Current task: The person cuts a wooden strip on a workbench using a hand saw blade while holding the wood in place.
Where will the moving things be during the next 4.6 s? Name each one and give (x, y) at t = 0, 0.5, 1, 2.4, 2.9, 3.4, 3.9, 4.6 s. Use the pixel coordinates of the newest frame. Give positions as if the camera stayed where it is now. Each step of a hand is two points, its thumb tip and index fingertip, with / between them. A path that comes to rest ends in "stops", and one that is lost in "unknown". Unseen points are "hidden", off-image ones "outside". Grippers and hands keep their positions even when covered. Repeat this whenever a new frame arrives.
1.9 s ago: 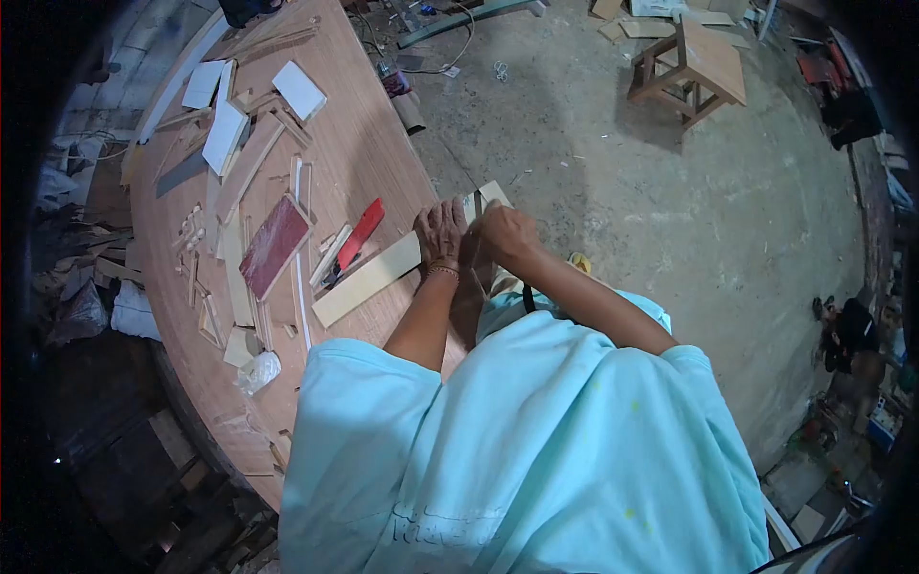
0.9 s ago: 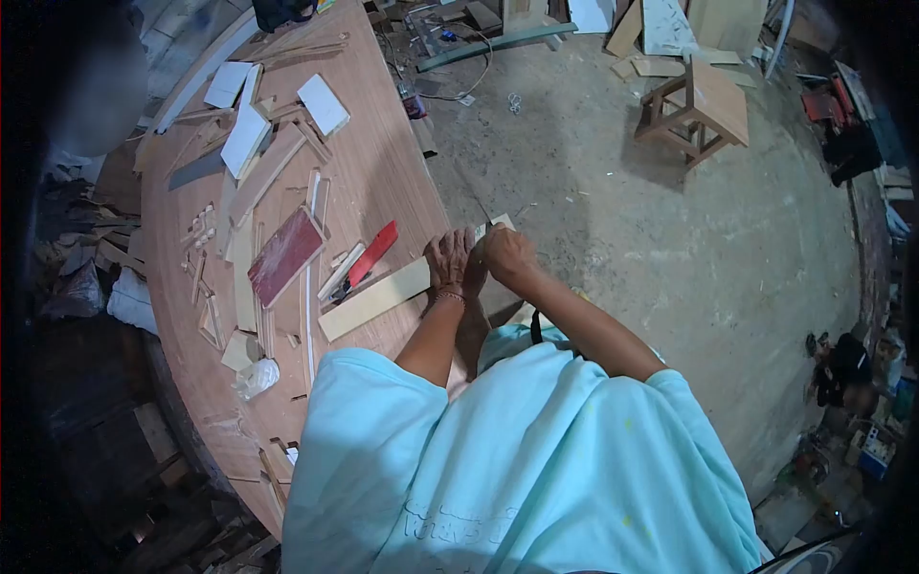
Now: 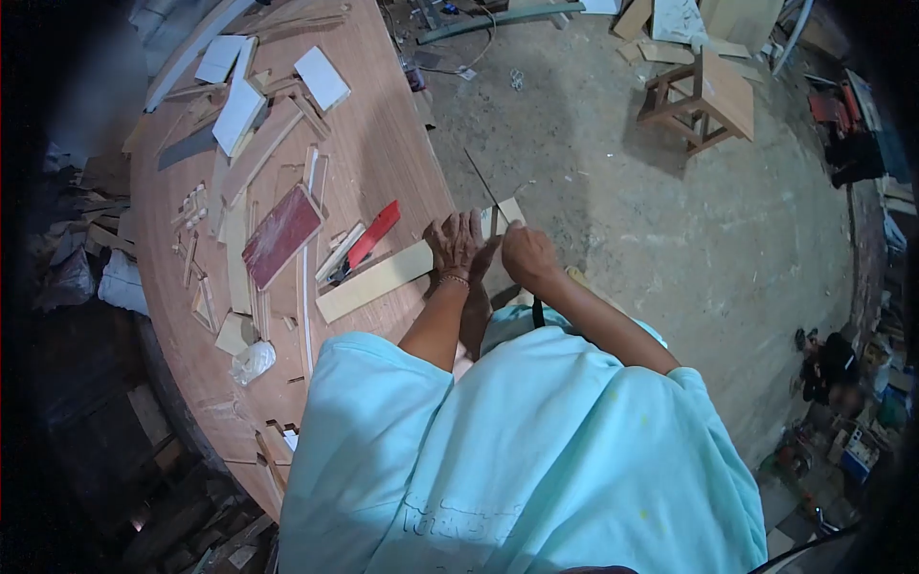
right hand: (506, 238)/(515, 236) (517, 246)/(526, 244) (498, 226)/(506, 226) (534, 243)/(539, 245) (523, 244)/(530, 249) (523, 247)/(527, 251) (522, 246)/(527, 252) (526, 244)/(529, 262)

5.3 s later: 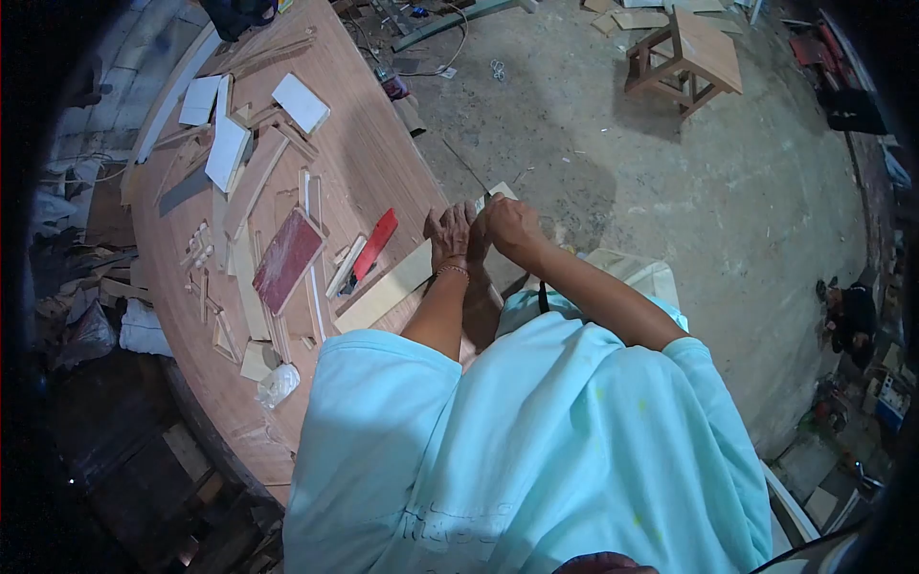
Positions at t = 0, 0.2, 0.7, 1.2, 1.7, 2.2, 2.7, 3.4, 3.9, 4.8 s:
thin metal saw blade: (467, 166) (485, 187) (482, 180) (468, 175) (481, 179) (478, 174) (472, 170) (468, 167) (471, 169) (479, 179)
left hand: (459, 222)/(460, 206) (488, 227)/(469, 204) (484, 222)/(470, 200) (474, 223)/(467, 204) (483, 227)/(468, 203) (483, 223)/(469, 205) (485, 227)/(469, 206) (476, 225)/(466, 202) (479, 226)/(465, 206) (493, 225)/(471, 205)
right hand: (497, 215)/(502, 213) (517, 239)/(523, 241) (511, 222)/(516, 224) (496, 212)/(502, 211) (507, 224)/(513, 220) (507, 228)/(514, 222) (492, 209)/(500, 208) (500, 216)/(507, 214) (499, 217)/(508, 217) (514, 227)/(521, 225)

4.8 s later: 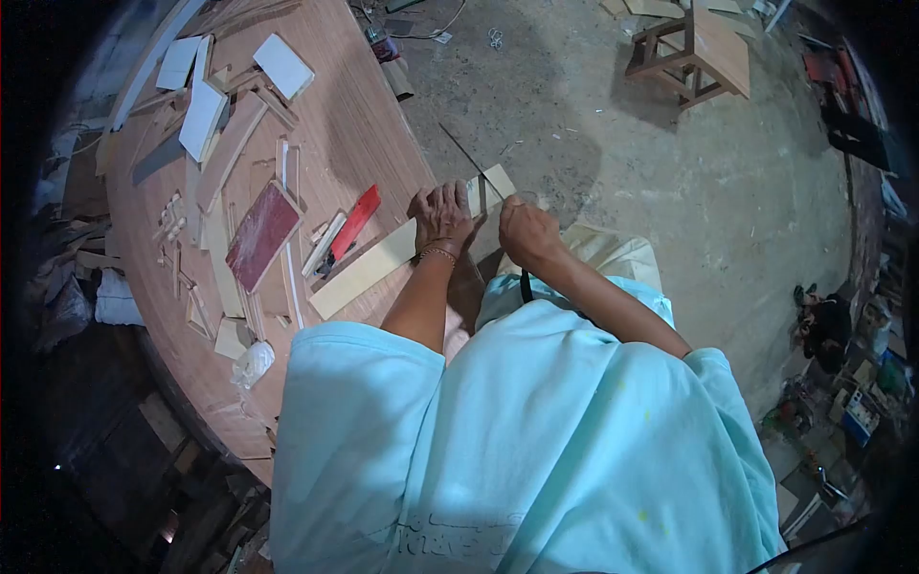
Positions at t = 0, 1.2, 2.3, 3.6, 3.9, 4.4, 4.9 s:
thin metal saw blade: (472, 162) (467, 155) (482, 164) (465, 142) (472, 163) (461, 145) (472, 160)
left hand: (481, 209)/(460, 187) (456, 200)/(459, 180) (476, 207)/(453, 177) (451, 203)/(456, 178) (467, 205)/(451, 177) (456, 203)/(445, 173) (454, 201)/(450, 175)
right hand: (505, 216)/(512, 214) (497, 209)/(506, 204) (510, 212)/(512, 213) (484, 193)/(495, 190) (500, 207)/(508, 207) (480, 189)/(487, 186) (495, 198)/(501, 204)

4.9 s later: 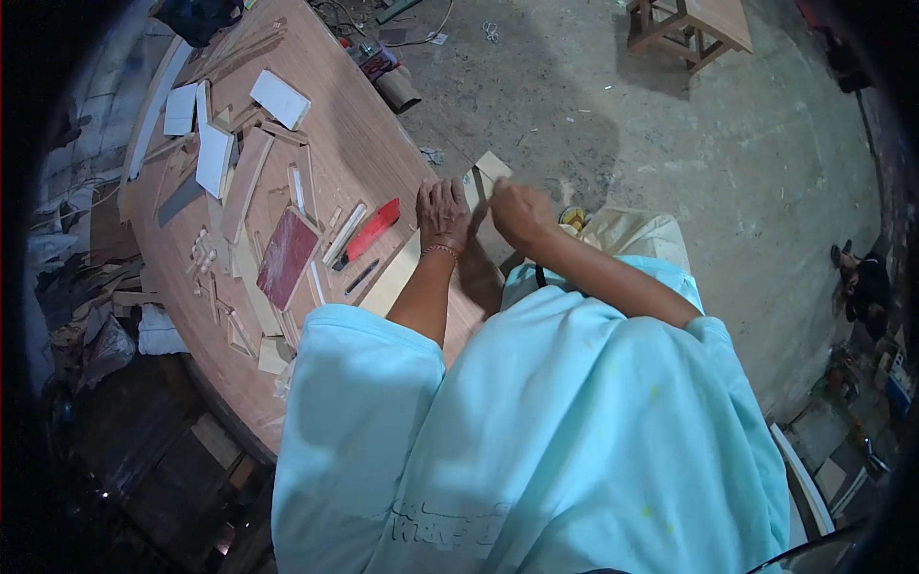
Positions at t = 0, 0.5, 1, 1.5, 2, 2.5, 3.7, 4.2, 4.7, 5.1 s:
thin metal saw blade: (470, 161) (468, 159) (451, 150) (448, 147) (463, 156) (463, 149) (462, 152) (450, 143) (454, 148) (458, 147)
right hand: (498, 195)/(506, 199) (513, 201)/(519, 205) (494, 191)/(501, 191) (485, 185)/(490, 183) (498, 200)/(507, 199) (497, 194)/(505, 190) (503, 193)/(512, 197) (486, 179)/(493, 183) (496, 189)/(502, 189) (495, 191)/(502, 187)

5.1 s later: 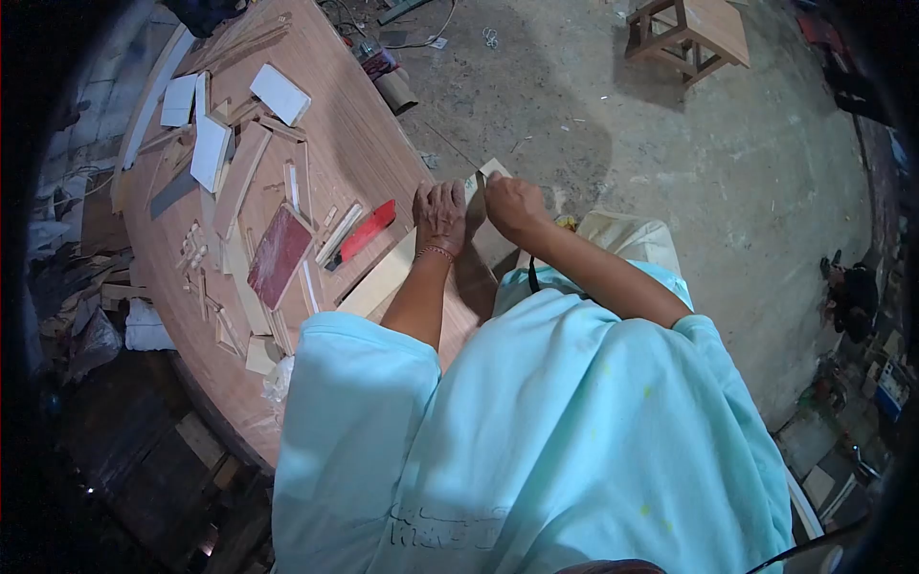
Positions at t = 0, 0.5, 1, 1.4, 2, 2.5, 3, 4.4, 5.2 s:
left hand: (461, 206)/(457, 181) (462, 202)/(455, 178) (459, 199)/(454, 180) (456, 200)/(453, 182) (456, 201)/(456, 181) (461, 197)/(456, 181) (479, 202)/(453, 178) (464, 192)/(456, 184) (459, 194)/(456, 185)
right hand: (494, 196)/(500, 192) (507, 208)/(515, 205) (494, 196)/(501, 194) (495, 192)/(499, 192) (496, 200)/(505, 196) (505, 207)/(511, 204) (511, 196)/(516, 199) (498, 188)/(508, 192) (501, 195)/(509, 191)

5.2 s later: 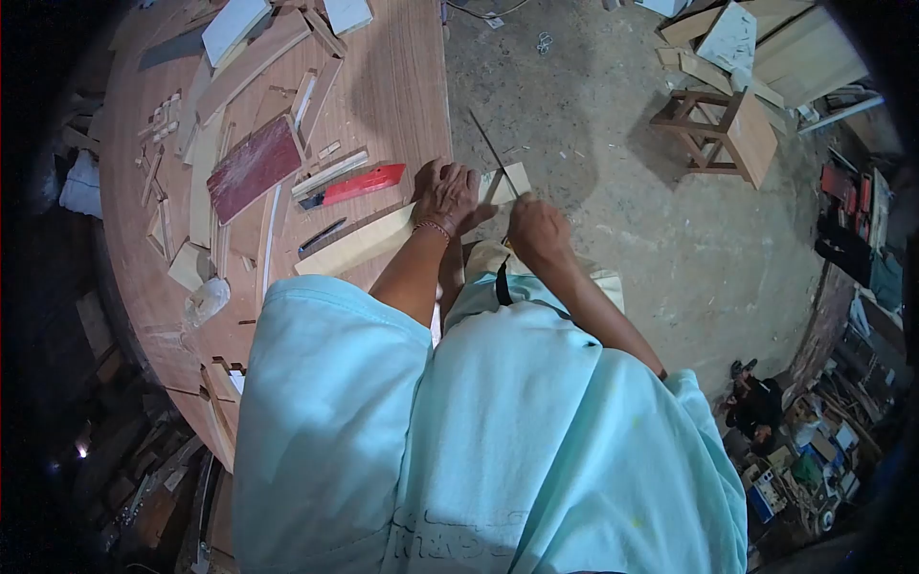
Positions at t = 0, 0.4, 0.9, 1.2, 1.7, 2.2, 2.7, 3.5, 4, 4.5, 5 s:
thin metal saw blade: (494, 154) (495, 153) (498, 157) (493, 147) (495, 154) (493, 144) (488, 133) (490, 134) (488, 134) (496, 147) (500, 149)
right hand: (518, 214)/(525, 212) (517, 216)/(524, 218) (525, 216)/(528, 225) (514, 201)/(520, 207) (521, 215)/(529, 218) (517, 197)/(520, 201) (507, 185)/(514, 187) (509, 184)/(514, 187) (510, 192)/(514, 194) (518, 207)/(525, 208) (520, 208)/(525, 210)

